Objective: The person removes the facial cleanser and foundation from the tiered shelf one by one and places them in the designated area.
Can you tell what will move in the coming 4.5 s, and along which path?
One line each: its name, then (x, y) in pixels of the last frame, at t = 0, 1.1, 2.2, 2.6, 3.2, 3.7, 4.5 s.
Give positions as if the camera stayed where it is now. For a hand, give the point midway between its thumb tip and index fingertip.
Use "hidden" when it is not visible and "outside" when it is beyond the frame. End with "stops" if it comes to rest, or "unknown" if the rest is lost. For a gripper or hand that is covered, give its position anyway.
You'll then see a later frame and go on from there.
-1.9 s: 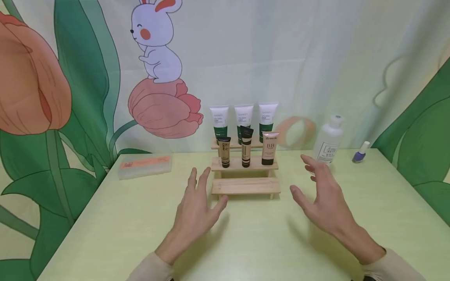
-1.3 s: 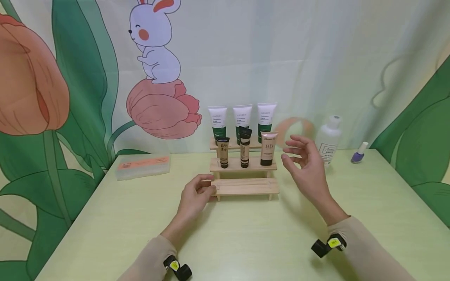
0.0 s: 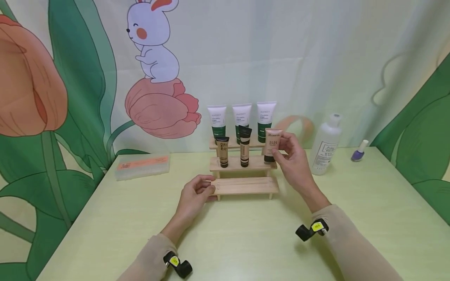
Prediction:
pink BB cream tube: (271, 145) (355, 127) (388, 170) (387, 179) (381, 182) (377, 185) (377, 188)
right hand: (270, 142) (345, 126) (377, 164) (374, 172) (368, 175) (365, 177) (367, 179)

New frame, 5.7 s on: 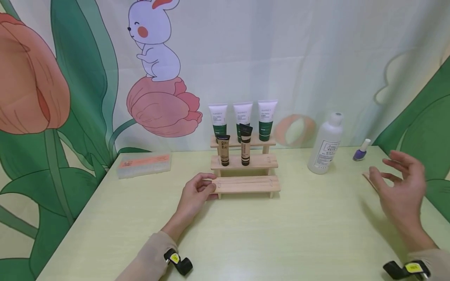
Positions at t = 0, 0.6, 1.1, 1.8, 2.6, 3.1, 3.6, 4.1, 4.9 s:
black and beige foundation tube: (245, 146) (245, 146) (245, 146) (245, 146) (246, 146) (254, 142) (269, 138) (294, 133) (338, 133)
right hand: (369, 159) (312, 145) (277, 144) (249, 145) (244, 146) (251, 143) (265, 140) (287, 136) (327, 136)

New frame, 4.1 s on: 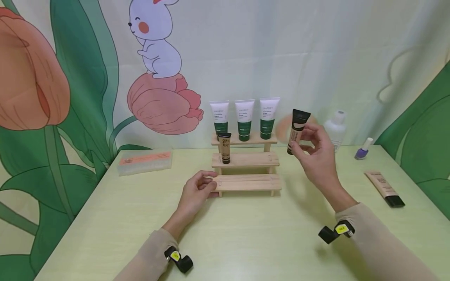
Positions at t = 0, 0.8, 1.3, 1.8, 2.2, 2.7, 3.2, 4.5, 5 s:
black and beige foundation tube: (296, 132) (341, 131) (360, 141) (356, 161) (356, 173) (353, 181) (352, 184) (342, 192) (342, 192)
right hand: (289, 135) (329, 135) (347, 144) (344, 161) (346, 171) (342, 177) (341, 180) (340, 179) (345, 170)

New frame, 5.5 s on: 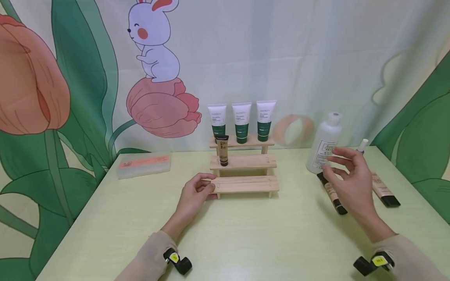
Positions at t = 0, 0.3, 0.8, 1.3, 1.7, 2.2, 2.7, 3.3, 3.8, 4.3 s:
small tan foundation tube: (223, 150) (223, 150) (223, 150) (223, 150) (223, 150) (222, 150) (230, 148) (262, 142) (293, 139) (304, 156)
right hand: (321, 156) (295, 149) (256, 148) (235, 145) (225, 145) (221, 147) (229, 145) (258, 139) (286, 137) (297, 153)

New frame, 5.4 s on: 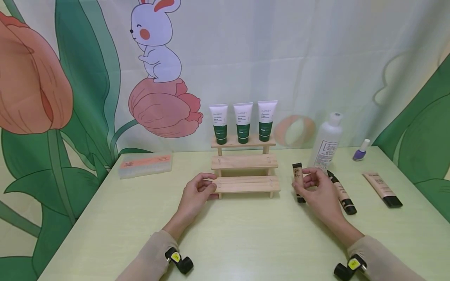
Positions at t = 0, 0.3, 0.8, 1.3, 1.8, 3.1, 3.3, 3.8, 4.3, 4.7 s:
small tan foundation tube: (299, 182) (299, 184) (297, 189) (303, 191) stops
white and green facial cleanser tube: (266, 121) (266, 121) (266, 121) (266, 121) (266, 121) (267, 121) (266, 121) (267, 120) (276, 120) (287, 119)
right hand: (293, 175) (292, 177) (292, 179) (297, 163) (286, 138) (264, 123) (263, 123) (264, 123) (273, 122) (282, 122)

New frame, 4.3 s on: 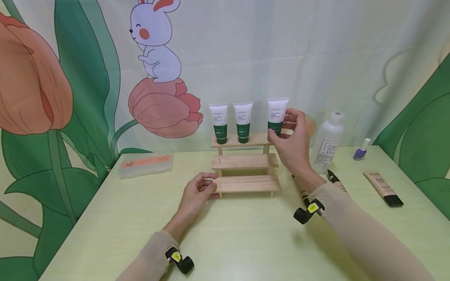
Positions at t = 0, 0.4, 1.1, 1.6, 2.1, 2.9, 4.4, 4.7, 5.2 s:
white and green facial cleanser tube: (276, 119) (287, 119) (321, 114) (360, 113) (393, 124) (418, 169) hidden (417, 239) (418, 243)
right hand: (273, 122) (282, 121) (314, 116) (350, 114) (381, 126) (405, 167) unknown

